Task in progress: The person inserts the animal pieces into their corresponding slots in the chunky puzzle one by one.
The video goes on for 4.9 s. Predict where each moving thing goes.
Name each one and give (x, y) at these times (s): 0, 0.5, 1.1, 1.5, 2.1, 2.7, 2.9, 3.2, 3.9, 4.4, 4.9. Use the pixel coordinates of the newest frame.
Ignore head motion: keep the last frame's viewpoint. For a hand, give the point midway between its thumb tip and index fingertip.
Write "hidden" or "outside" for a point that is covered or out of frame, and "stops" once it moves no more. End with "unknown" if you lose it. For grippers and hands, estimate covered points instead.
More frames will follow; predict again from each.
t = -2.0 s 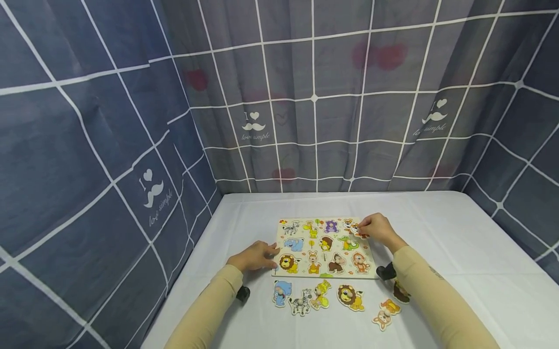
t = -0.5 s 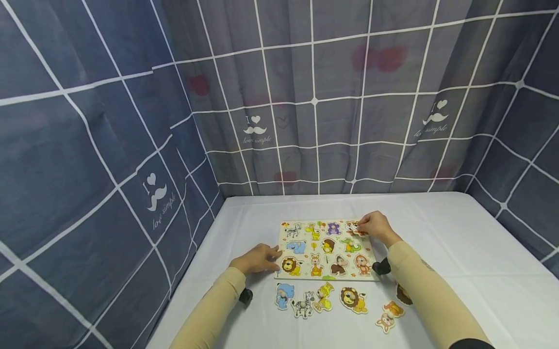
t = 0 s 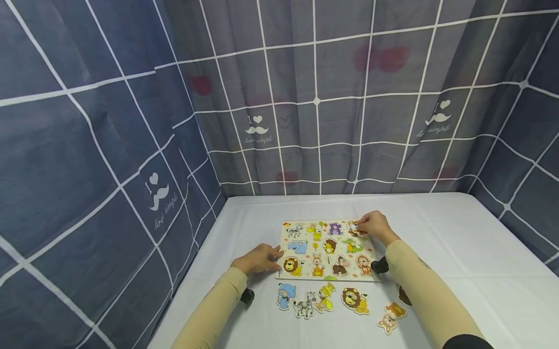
right hand: (357, 229) (356, 229) (354, 229) (353, 230) (353, 231) (354, 231) (356, 233) (358, 235) (359, 236) (358, 239) (349, 240)

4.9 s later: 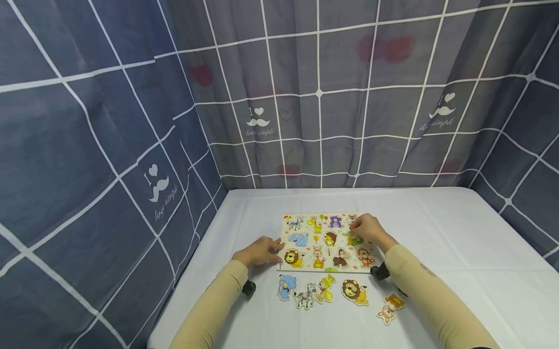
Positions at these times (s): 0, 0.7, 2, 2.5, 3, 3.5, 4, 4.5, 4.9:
right hand: (350, 234) (328, 241) (294, 267) (285, 283) (282, 293) stops

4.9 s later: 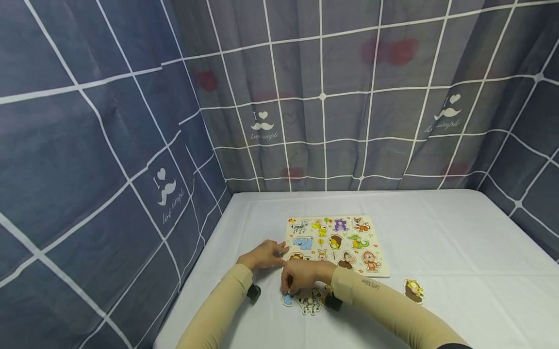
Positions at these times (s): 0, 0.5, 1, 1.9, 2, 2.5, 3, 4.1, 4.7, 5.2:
blue elephant puzzle piece: (288, 296) (287, 294) (289, 287) (294, 272) (295, 267) (300, 257) (302, 250) (302, 246) stops
right hand: (285, 298) (285, 295) (287, 289) (293, 274) (294, 270) (297, 260) (299, 253) (301, 248) stops

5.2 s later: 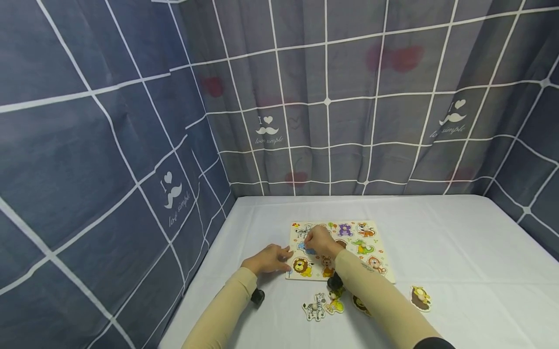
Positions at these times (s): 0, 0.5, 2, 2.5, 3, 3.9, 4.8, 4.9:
right hand: (304, 248) (303, 248) (308, 249) (312, 252) (314, 254) (329, 268) (351, 280) (351, 282)

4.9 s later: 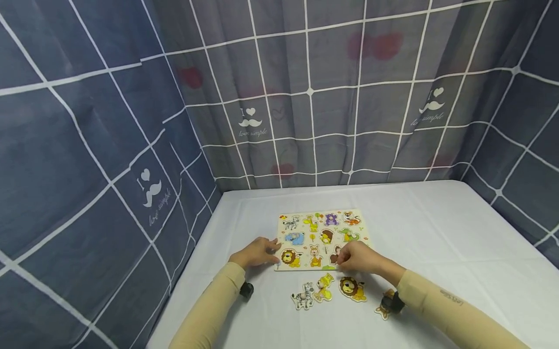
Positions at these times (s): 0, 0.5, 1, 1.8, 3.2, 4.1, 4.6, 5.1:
lion puzzle piece: (352, 289) (352, 289) (352, 289) (351, 288) (328, 276) (301, 261) (292, 258) (291, 258)
right hand: (338, 272) (343, 282) (347, 290) (349, 293) (327, 277) (299, 264) (288, 258) (287, 259)

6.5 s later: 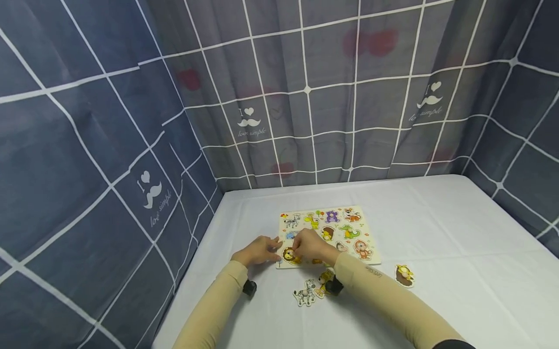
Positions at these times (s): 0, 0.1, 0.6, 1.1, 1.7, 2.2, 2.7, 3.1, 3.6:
yellow giraffe puzzle piece: (323, 284) (323, 284) (323, 284) (323, 284) (323, 284) (325, 286) (323, 282) (317, 268) (315, 247)
right hand: (292, 257) (292, 257) (304, 266) (319, 284) (322, 288) (322, 289) (320, 282) (316, 270) (316, 247)

